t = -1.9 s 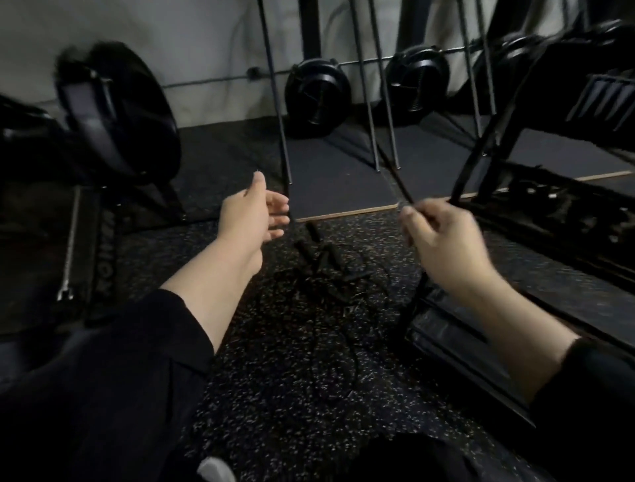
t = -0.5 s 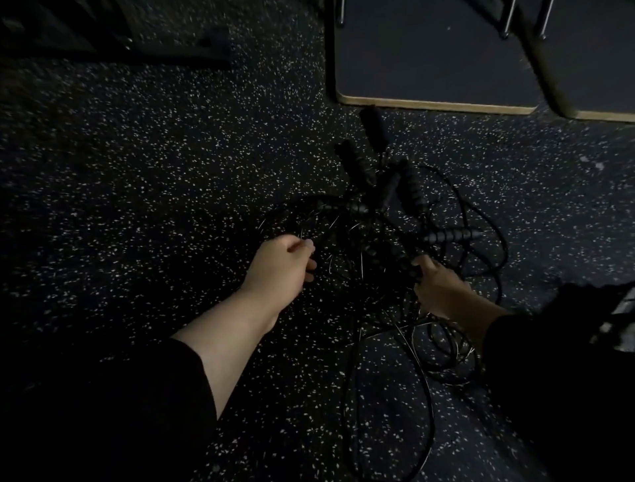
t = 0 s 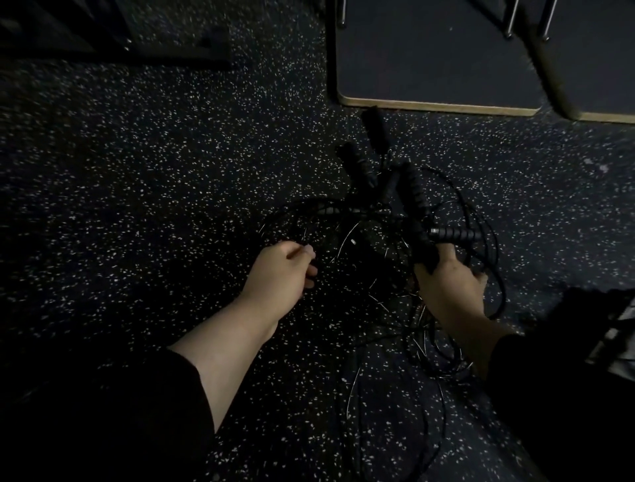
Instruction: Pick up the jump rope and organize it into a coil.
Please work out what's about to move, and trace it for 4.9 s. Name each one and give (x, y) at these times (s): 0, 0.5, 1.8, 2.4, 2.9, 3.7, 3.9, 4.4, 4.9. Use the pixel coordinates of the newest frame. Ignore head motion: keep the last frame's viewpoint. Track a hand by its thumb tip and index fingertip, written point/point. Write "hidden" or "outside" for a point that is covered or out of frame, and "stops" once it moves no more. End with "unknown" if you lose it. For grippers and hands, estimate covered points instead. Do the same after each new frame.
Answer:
black jump rope with foam handles: (422, 253) (447, 230) hidden hidden hidden hidden hidden hidden hidden
left hand: (309, 247)/(320, 255) (318, 248)/(332, 262) unknown
right hand: (417, 261)/(432, 259) (444, 243)/(447, 248) unknown

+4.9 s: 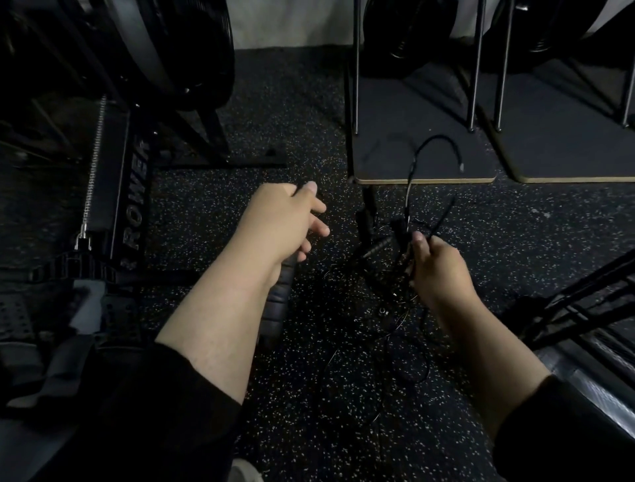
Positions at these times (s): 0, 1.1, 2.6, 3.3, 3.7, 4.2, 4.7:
black jump rope with foam handles: (288, 283) (324, 289) (326, 270) (353, 332) (364, 320) (369, 295) (366, 291)
left hand: (311, 184)/(322, 208) (346, 217)/(353, 231) (315, 177)/(326, 185) (328, 282)/(317, 259) (357, 269)/(383, 287) (370, 257)/(372, 266) (365, 250)/(367, 254)
right hand: (416, 231)/(408, 258) (412, 211)/(412, 247) (418, 187)/(415, 177) (346, 330)/(348, 316) (365, 304)/(358, 310) (360, 325)/(361, 305) (368, 313)/(365, 303)

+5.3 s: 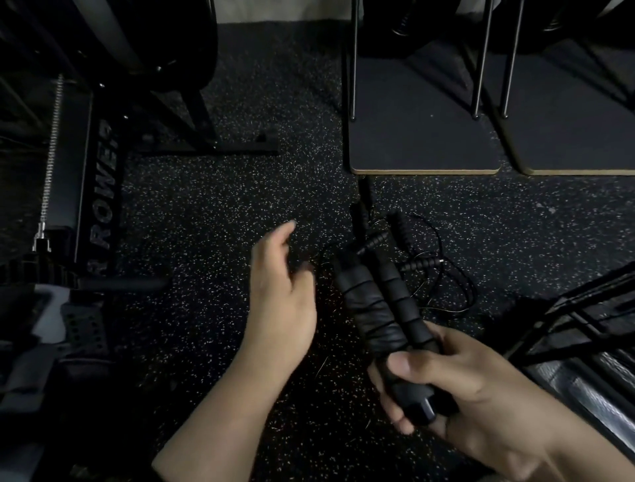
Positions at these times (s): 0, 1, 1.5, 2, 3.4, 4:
black jump rope with foam handles: (387, 318) (420, 298) (390, 400) (412, 309) (484, 253) (524, 219)
left hand: (305, 263)/(307, 231) (394, 327)/(378, 350) (395, 384)/(381, 356) (371, 330)/(378, 336) (380, 326)/(375, 295) (346, 315)/(362, 323)
right hand: (382, 374)/(364, 348) (415, 348)/(423, 336) unknown

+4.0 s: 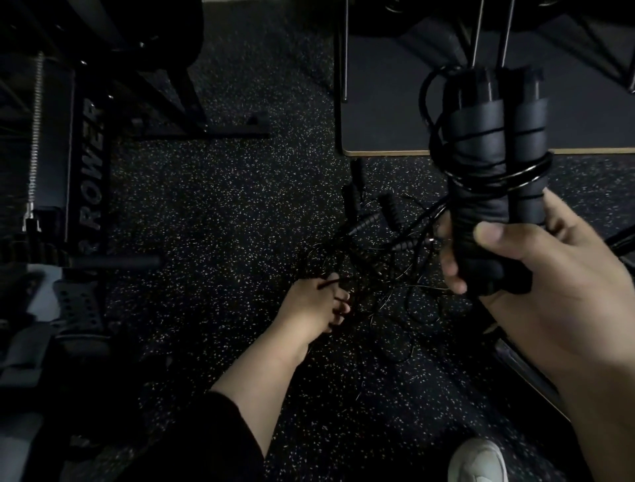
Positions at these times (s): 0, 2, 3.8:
black jump rope with foam handles: (491, 179) (438, 195) hidden
left hand: (331, 285)/(346, 293) (417, 255)/(423, 250) unknown
right hand: (471, 238)/(461, 192) (443, 267)/(436, 216) unknown

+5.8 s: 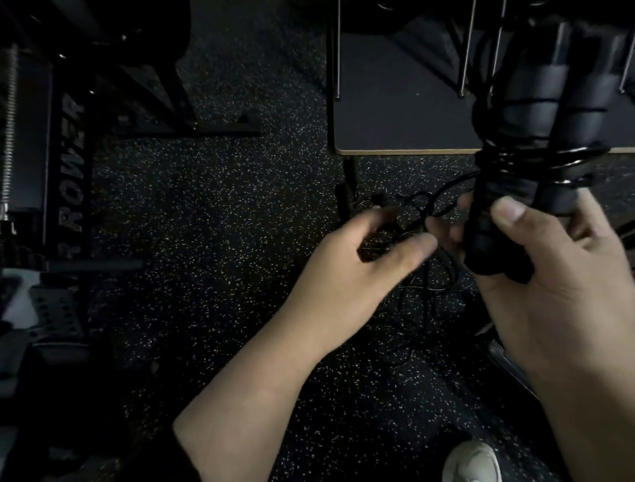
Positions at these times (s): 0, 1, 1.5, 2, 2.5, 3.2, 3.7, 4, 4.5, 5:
black jump rope with foam handles: hidden (450, 202) (476, 202) (484, 193) (503, 186) (497, 189) (463, 200) (482, 191) (462, 199) (494, 182)

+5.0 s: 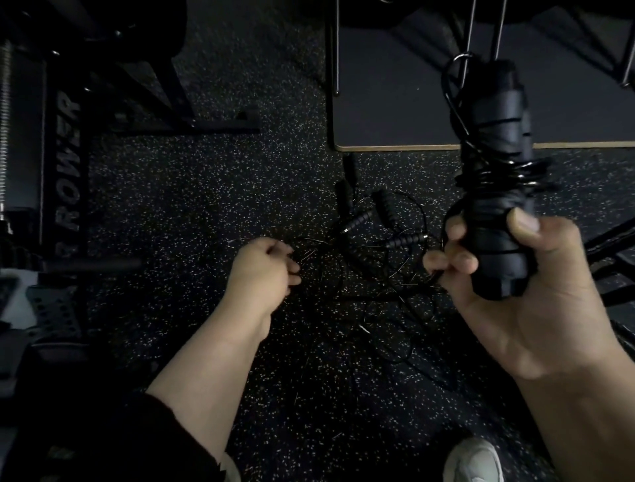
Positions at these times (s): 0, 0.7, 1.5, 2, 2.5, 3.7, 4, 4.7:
black jump rope with foam handles: (496, 179) (496, 180) (489, 182) hidden hidden hidden hidden (433, 253)
left hand: (278, 248)/(294, 247) (362, 244)/(372, 259) (426, 327)/(433, 336) unknown
right hand: (529, 218)/(470, 193) (527, 221)/(473, 194) (513, 219)/(462, 196) unknown

